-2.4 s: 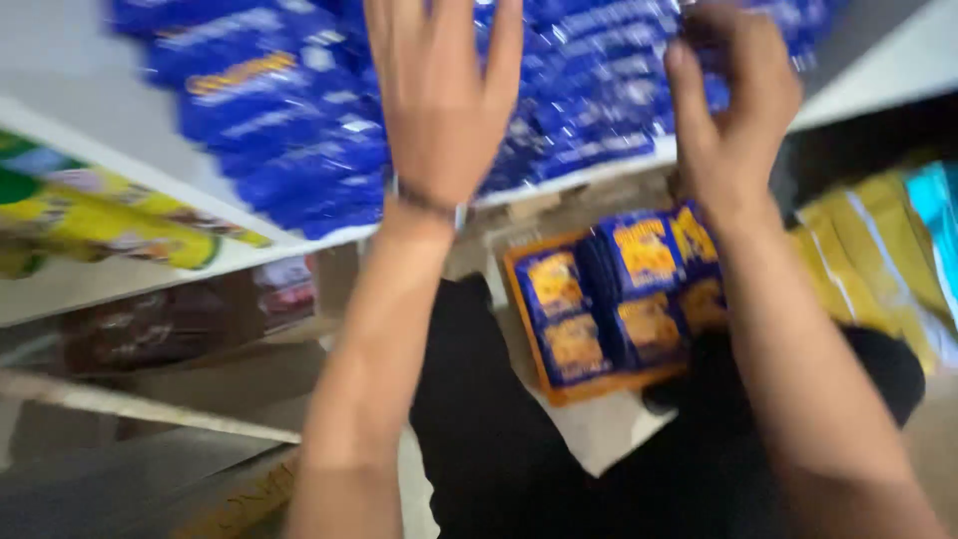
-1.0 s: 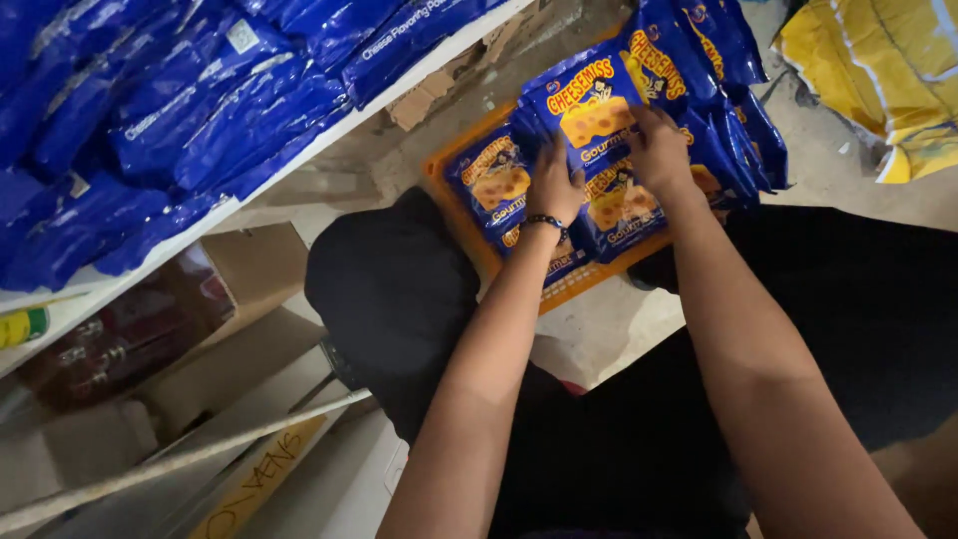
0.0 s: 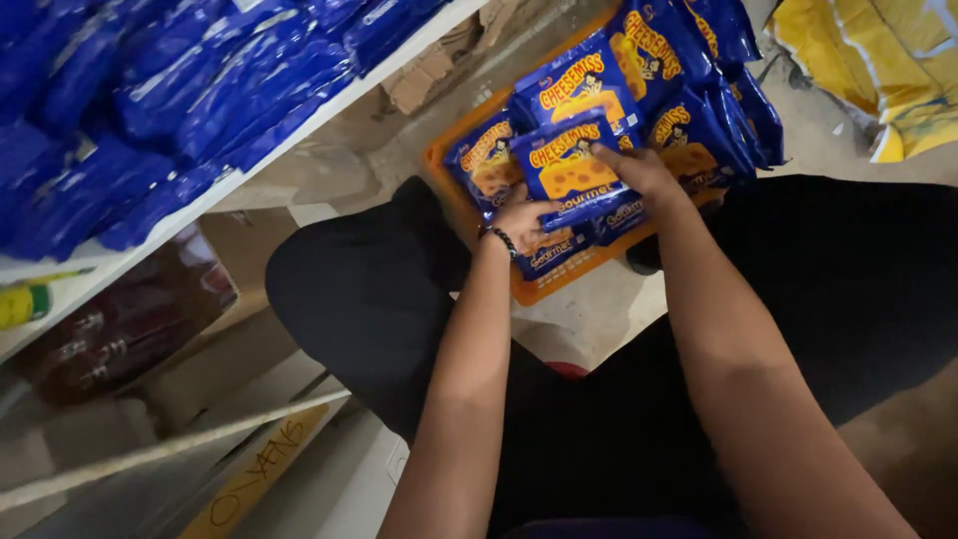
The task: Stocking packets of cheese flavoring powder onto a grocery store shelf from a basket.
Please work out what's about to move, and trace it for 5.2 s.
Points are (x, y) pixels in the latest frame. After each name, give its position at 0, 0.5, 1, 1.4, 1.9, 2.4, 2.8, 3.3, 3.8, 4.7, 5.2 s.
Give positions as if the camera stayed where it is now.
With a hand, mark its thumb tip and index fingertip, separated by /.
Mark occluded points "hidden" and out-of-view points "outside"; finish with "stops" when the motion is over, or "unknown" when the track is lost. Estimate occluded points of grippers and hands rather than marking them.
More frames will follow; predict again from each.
blue cheese powder packet: (573, 168) (552, 149) (545, 172) (517, 202) (480, 173) (479, 171) (500, 169) (500, 169) (499, 167) (476, 179) (449, 176)
left hand: (556, 205)/(545, 179) (525, 171)/(534, 150) (517, 167)/(524, 134) (495, 197)/(497, 167) (449, 181)/(450, 152) (431, 177)/(427, 135) (450, 181)/(447, 132) (443, 177)/(446, 128) (444, 177)/(445, 129) (420, 181)/(426, 142) (425, 238)/(358, 146)
right hand: (595, 150)/(600, 152) (566, 167)/(576, 130) (573, 148)/(568, 127) (577, 93)/(566, 105) (520, 155)/(515, 146) (534, 198)/(516, 167) (535, 189)/(524, 152) (534, 188)/(524, 149) (535, 187)/(525, 149) (536, 220)/(522, 130) (534, 206)/(514, 98)

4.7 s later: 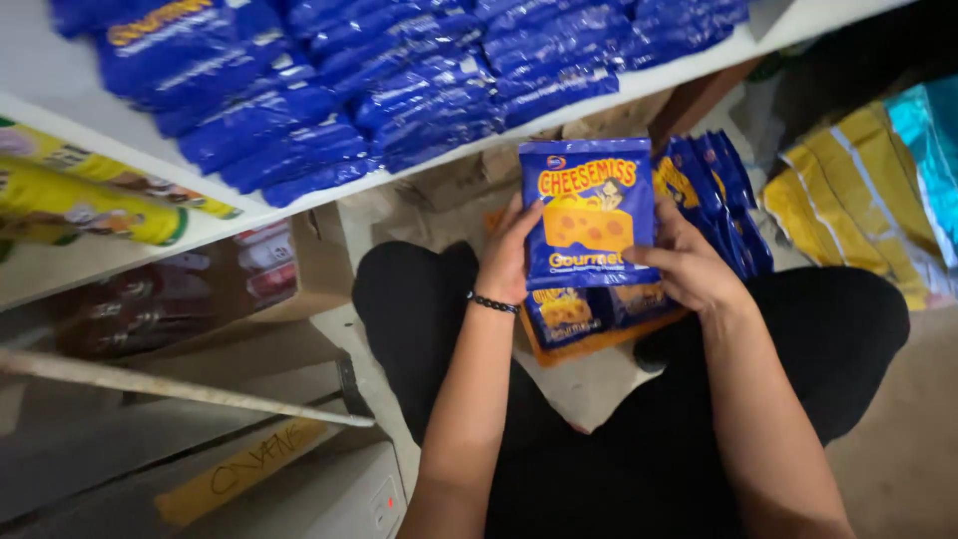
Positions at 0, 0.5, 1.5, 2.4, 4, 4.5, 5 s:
blue cheese powder packet: (587, 214) (599, 192) outside outside hidden hidden hidden
left hand: (538, 205)/(546, 180) (556, 238)/(521, 159) (480, 2)/outside outside unknown
right hand: (629, 256)/(629, 189) (654, 234)/(650, 158) outside outside unknown

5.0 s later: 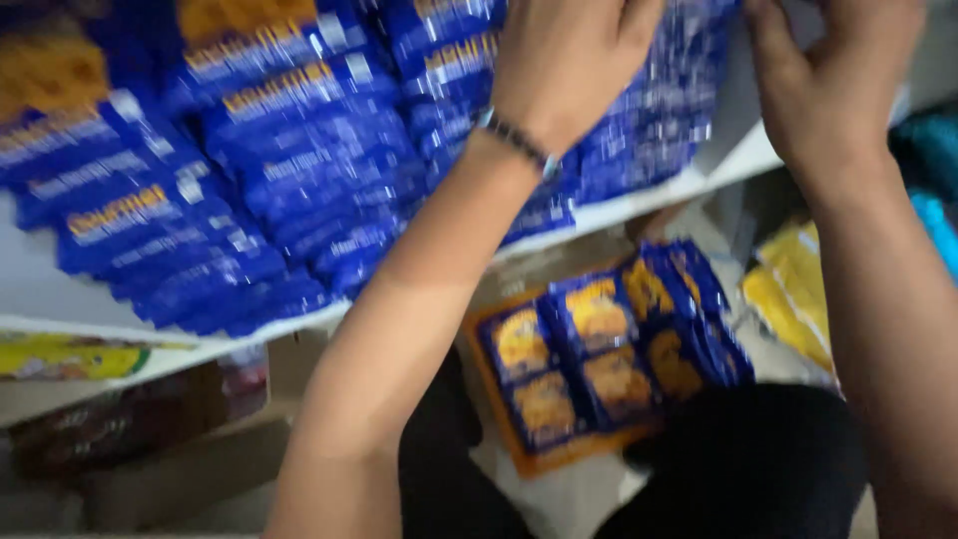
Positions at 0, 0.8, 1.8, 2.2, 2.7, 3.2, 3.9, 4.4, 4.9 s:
blue cheese powder packet: (596, 314) (596, 314) (596, 314) (596, 294) (600, 297) (586, 332) (562, 353) (558, 387) (556, 384)
left hand: outside (526, 291)/(533, 287) (523, 299)/(530, 299) (568, 327)/(537, 301) (570, 322)/(548, 308) (561, 352)/(549, 329) (538, 375)/(542, 331) (542, 358)/(548, 332) (537, 368)/(540, 332)
right hand: (773, 28)/(781, 7) (645, 321)/(647, 309) (614, 328)/(615, 309) (631, 311)/(636, 294) (616, 306)/(638, 288) (615, 328)/(627, 332) (592, 334)/(584, 309) (597, 350)/(594, 316) (614, 316)/(609, 307)

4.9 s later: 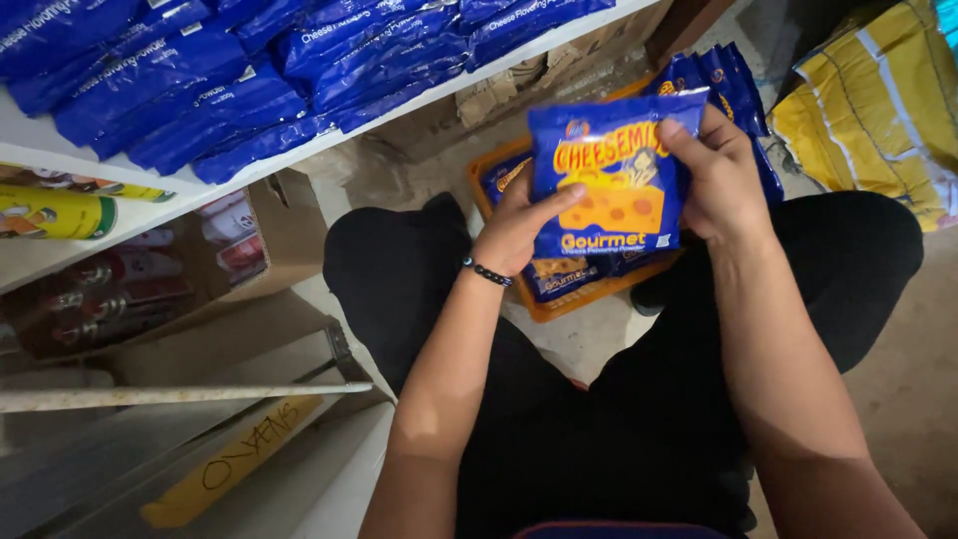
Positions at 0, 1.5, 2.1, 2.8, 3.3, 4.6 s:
blue cheese powder packet: (609, 183) (586, 135) (581, 137) (560, 122) (512, 95) outside
left hand: (578, 192)/(578, 158) (557, 204)/(540, 140) (553, 202)/(541, 142) (536, 186)/(524, 136) (483, 178)/(465, 95) outside
right hand: (666, 123)/(659, 115) (643, 180)/(630, 139) (642, 181)/(631, 139) (630, 178)/(626, 118) (616, 148)/(604, 70) outside

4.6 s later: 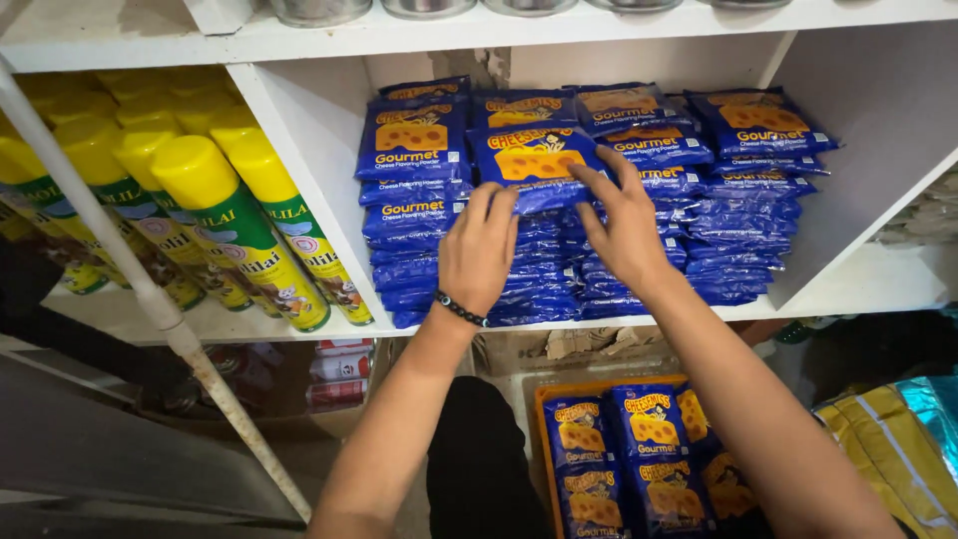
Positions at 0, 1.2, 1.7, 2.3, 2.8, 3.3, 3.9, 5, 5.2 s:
blue cheese powder packet: (536, 162) (627, 137) (643, 127) (650, 118) (650, 119) (630, 124) (652, 120) hidden hidden
left hand: (516, 218)/(513, 192) (597, 181)/(599, 157) (616, 156)/(614, 144) (617, 148)/(631, 125) (641, 130)/(639, 95) (648, 118)/(644, 117) (654, 119)/(647, 105) (652, 438)/(639, 409) (639, 449)/(628, 425)
right hand: (582, 206)/(574, 165) (668, 182)/(663, 141) (689, 170)/(685, 130) (696, 154)/(695, 109) (689, 144)/(687, 105) (657, 115)/(653, 109) (716, 110)/(715, 83) (732, 424)/(730, 442) (731, 443)/(736, 452)

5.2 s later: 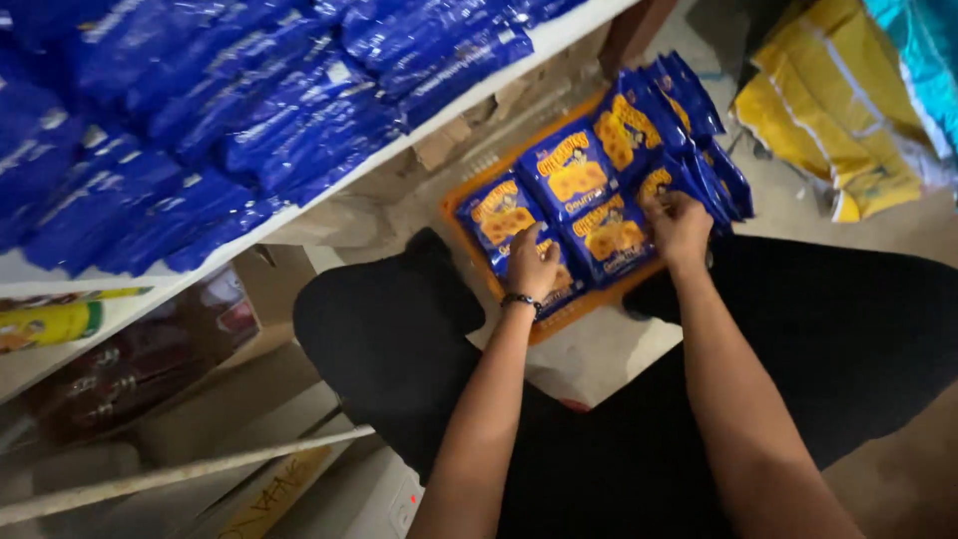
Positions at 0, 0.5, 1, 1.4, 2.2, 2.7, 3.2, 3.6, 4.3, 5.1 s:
blue cheese powder packet: (609, 235) (605, 228) (599, 222) (597, 223) (594, 227) (574, 249) (557, 220) (555, 217) (548, 202) (514, 186)
left hand: (556, 243)/(540, 221) (597, 249)/(585, 250) (598, 243)/(572, 233) (590, 244)/(578, 243) (593, 251)/(584, 246) (576, 266)/(567, 247) (536, 257)/(531, 233) (495, 207)/(512, 191) (498, 226)/(515, 203) (483, 229)/(488, 195)
right hand: (647, 199)/(654, 204) (647, 219)/(647, 219) (640, 220)/(645, 199) (637, 227)/(641, 212) (623, 223)/(637, 215) (594, 234)/(613, 241) (588, 183)/(585, 180) (590, 175)/(574, 169) (597, 138)/(576, 147) (543, 252)/(528, 176)

